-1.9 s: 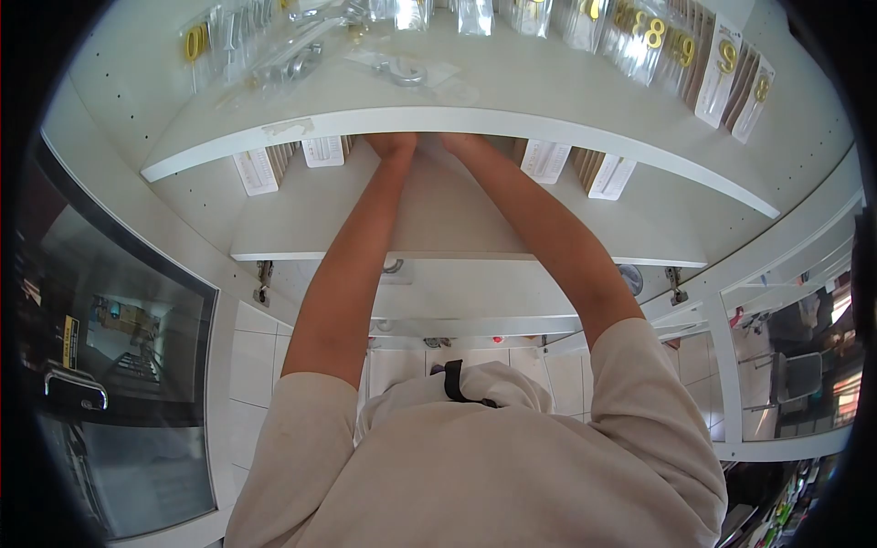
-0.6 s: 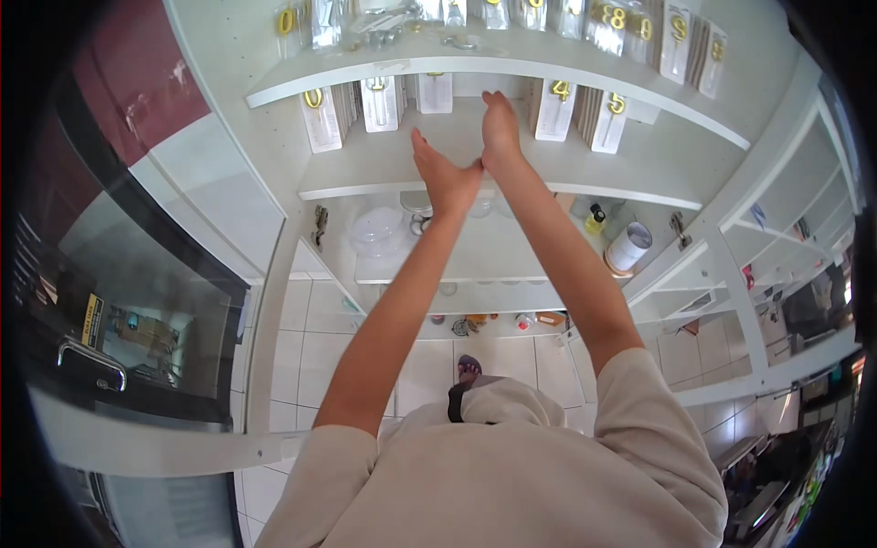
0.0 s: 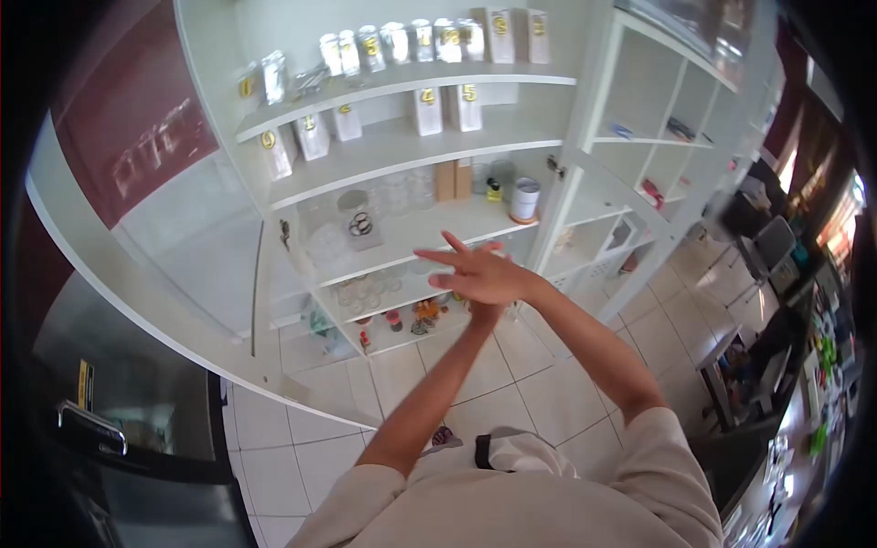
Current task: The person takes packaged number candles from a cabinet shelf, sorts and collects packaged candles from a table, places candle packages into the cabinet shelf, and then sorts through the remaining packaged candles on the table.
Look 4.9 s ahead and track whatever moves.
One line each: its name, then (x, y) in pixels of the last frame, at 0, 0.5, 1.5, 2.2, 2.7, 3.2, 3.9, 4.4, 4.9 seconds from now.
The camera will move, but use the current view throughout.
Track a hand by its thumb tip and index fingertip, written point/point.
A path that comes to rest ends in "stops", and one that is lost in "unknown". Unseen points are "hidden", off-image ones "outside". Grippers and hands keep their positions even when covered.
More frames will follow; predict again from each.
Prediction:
left hand: (500, 257)/(495, 238) (730, 412)/(735, 386) (438, 456)/(426, 434) (402, 393)/(384, 390) (410, 363)/(395, 364) (425, 351)/(415, 360) (409, 422)/(405, 429) (394, 438)/(400, 441) (600, 472)/(605, 474)
right hand: (444, 277)/(427, 251) (753, 412)/(779, 387) (404, 217)/(400, 211) (356, 115)/(364, 106) (358, 118)/(365, 109) (357, 119)/(362, 116) (385, 125)/(383, 122) (523, 400)/(529, 421) outside

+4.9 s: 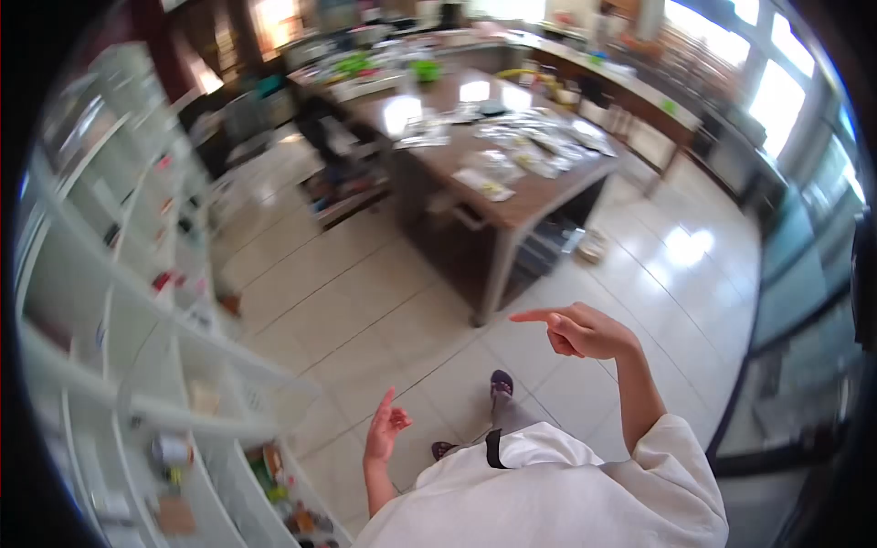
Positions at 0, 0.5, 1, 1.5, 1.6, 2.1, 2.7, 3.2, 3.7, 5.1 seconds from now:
left hand: (386, 409)/(392, 393) (479, 277)/(483, 270) (503, 186)/(493, 176) (529, 158)/(519, 142) (530, 159)/(517, 142) (539, 143)/(523, 124) (535, 142)/(516, 126) (535, 147)/(518, 129) (536, 148)/(518, 130) (543, 139)/(523, 128)
right hand: (549, 321)/(521, 329) (701, 268)/(677, 277) (633, 205)/(627, 204) (599, 167)/(593, 166) (597, 162)/(591, 162) (570, 131)/(564, 130) (579, 127)/(575, 118) (577, 136)/(570, 129) (579, 131)/(578, 118) (555, 124)/(551, 117)

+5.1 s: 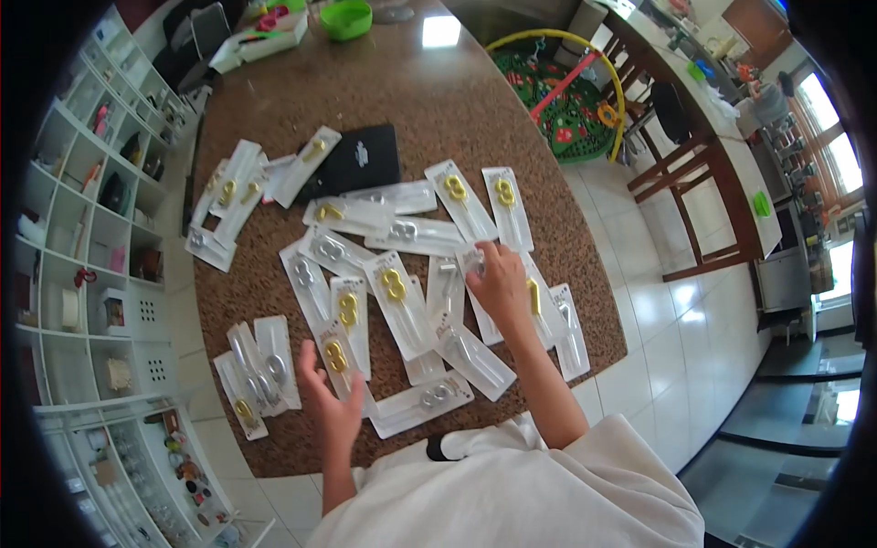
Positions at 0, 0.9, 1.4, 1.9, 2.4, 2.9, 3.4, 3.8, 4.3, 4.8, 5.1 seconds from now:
silver number 3 candle package: (481, 292) (386, 386) (283, 424) (310, 422) (310, 397) (307, 387) (316, 393) (323, 395) (337, 387) (342, 387) (344, 387)
silver number 3 candle package: (307, 284) (307, 284) (307, 284) (307, 284) (286, 286) (269, 349) (309, 391) (317, 394) (330, 386) (336, 386) (339, 386)
silver number 3 candle package: (338, 255) (338, 255) (338, 255) (338, 255) (338, 255) (338, 255) (338, 255) (331, 250) (278, 332) (323, 380) (338, 387)
left hand: (354, 379)/(309, 345) (378, 386)/(372, 365) (261, 422)/(254, 408) (283, 415)/(280, 399) (269, 397)/(282, 372) (249, 397)/(261, 366) (283, 390)/(280, 367) (286, 397)/(286, 372) (285, 386)/(294, 358) (291, 383)/(298, 352) (314, 379)/(312, 356)
right hand: (477, 272)/(482, 245) (375, 386)/(362, 360) (375, 345)/(361, 324) (309, 294)/(304, 270) (286, 287)/(281, 261) (269, 366)/(251, 337) (306, 329)/(296, 306) (329, 263)/(320, 240) (286, 358)/(269, 329) (320, 393)/(308, 366) (333, 393)/(315, 367)

